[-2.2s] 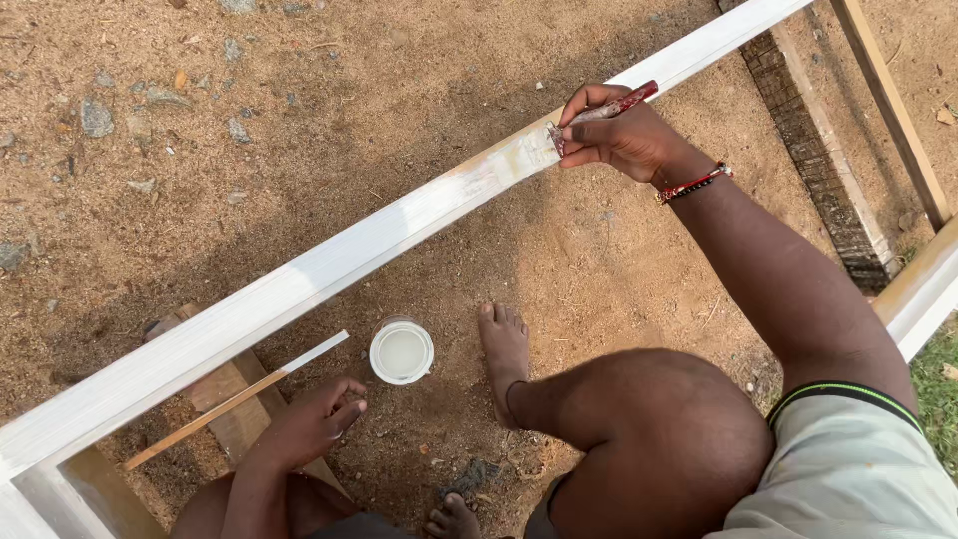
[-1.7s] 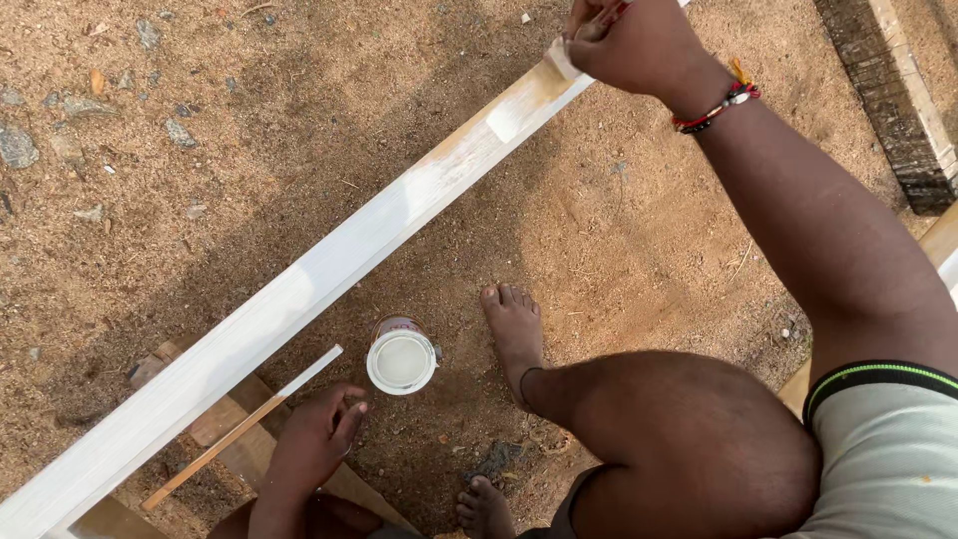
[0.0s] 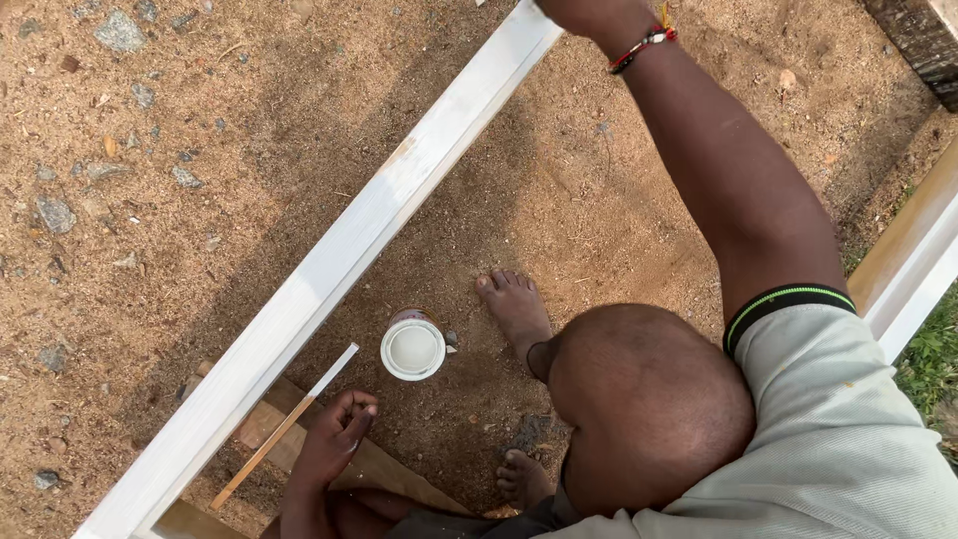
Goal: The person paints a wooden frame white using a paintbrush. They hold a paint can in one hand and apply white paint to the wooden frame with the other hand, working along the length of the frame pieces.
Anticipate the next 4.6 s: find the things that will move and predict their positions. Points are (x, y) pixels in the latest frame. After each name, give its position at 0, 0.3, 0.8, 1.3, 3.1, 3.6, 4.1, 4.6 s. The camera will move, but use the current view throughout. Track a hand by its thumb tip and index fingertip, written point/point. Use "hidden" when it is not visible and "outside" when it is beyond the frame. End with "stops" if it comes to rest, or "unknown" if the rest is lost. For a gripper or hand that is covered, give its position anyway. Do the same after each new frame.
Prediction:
paintbrush with red handle: hidden (411, 162) (427, 183) (419, 264) hidden (579, 147) (551, 237) (527, 221)
wooden stir stick with white tip: (286, 425) (286, 425) (286, 425) (286, 425) (286, 425) (286, 425) (286, 425) (298, 358)
left hand: (376, 409)/(378, 410) (379, 408)/(378, 410) (382, 409)/(381, 412) (371, 393)/(373, 398) (384, 366)/(380, 366) (392, 365)/(382, 350) (312, 376)/(297, 358) (281, 381)/(274, 362)
right hand: (505, 28)/(515, 33) (405, 176)/(420, 169) (427, 189)/(442, 184) (431, 235)/(444, 233) unknown

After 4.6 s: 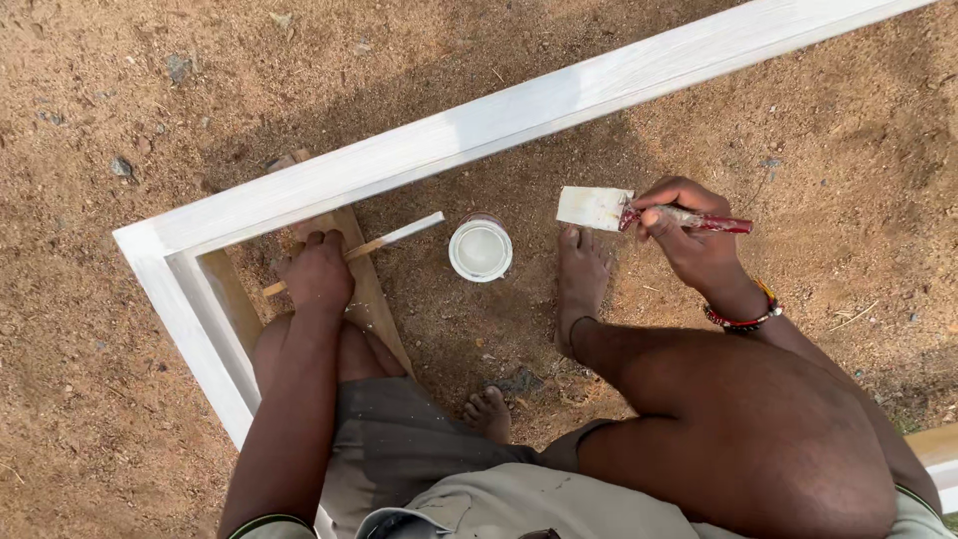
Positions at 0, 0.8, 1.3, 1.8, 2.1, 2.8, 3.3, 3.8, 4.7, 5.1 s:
paintbrush with red handle: (653, 216) (471, 245) (462, 227) (495, 245) (495, 250) (397, 232) (447, 213) (464, 217) stops
wooden stir stick with white tip: (355, 252) (479, 142) (458, 125) (507, 200) (511, 192) (604, 226) (563, 246) (560, 248) (555, 233) (555, 245)
left hand: (335, 264)/(336, 244) (473, 292)/(508, 194) (477, 209)/(494, 185) (502, 248)/(492, 234) (511, 253)/(494, 242) (414, 217)/(404, 229) (466, 207)/(454, 209) (486, 219)/(475, 211) (482, 224)/(475, 214) (481, 226)/(475, 215)
right hand: (645, 219)/(639, 213) (468, 274)/(500, 242) (485, 241)/(475, 212) (497, 227)/(495, 215) (529, 208)/(523, 196) (523, 256)/(513, 249) (531, 266)/(535, 253) (531, 263)/(528, 251) (522, 257)/(527, 241) (521, 265)/(528, 249)

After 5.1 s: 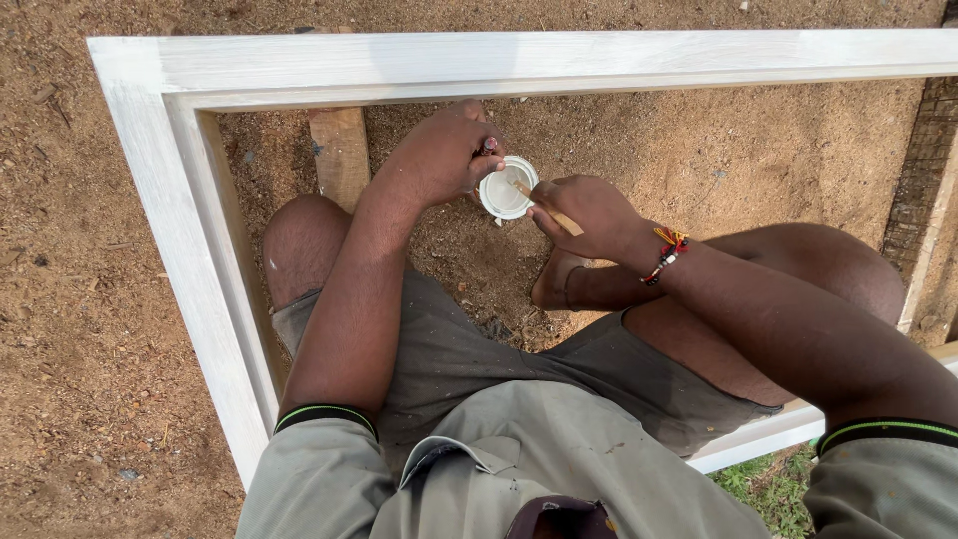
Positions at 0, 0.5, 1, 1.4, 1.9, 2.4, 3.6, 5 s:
left hand: (502, 163)/(492, 151) (500, 164)/(482, 155) (507, 166)/(487, 157) (514, 136)/(496, 133) (514, 137)/(501, 133) (516, 144)/(504, 133) (501, 151)/(483, 143) (503, 152)/(483, 154)

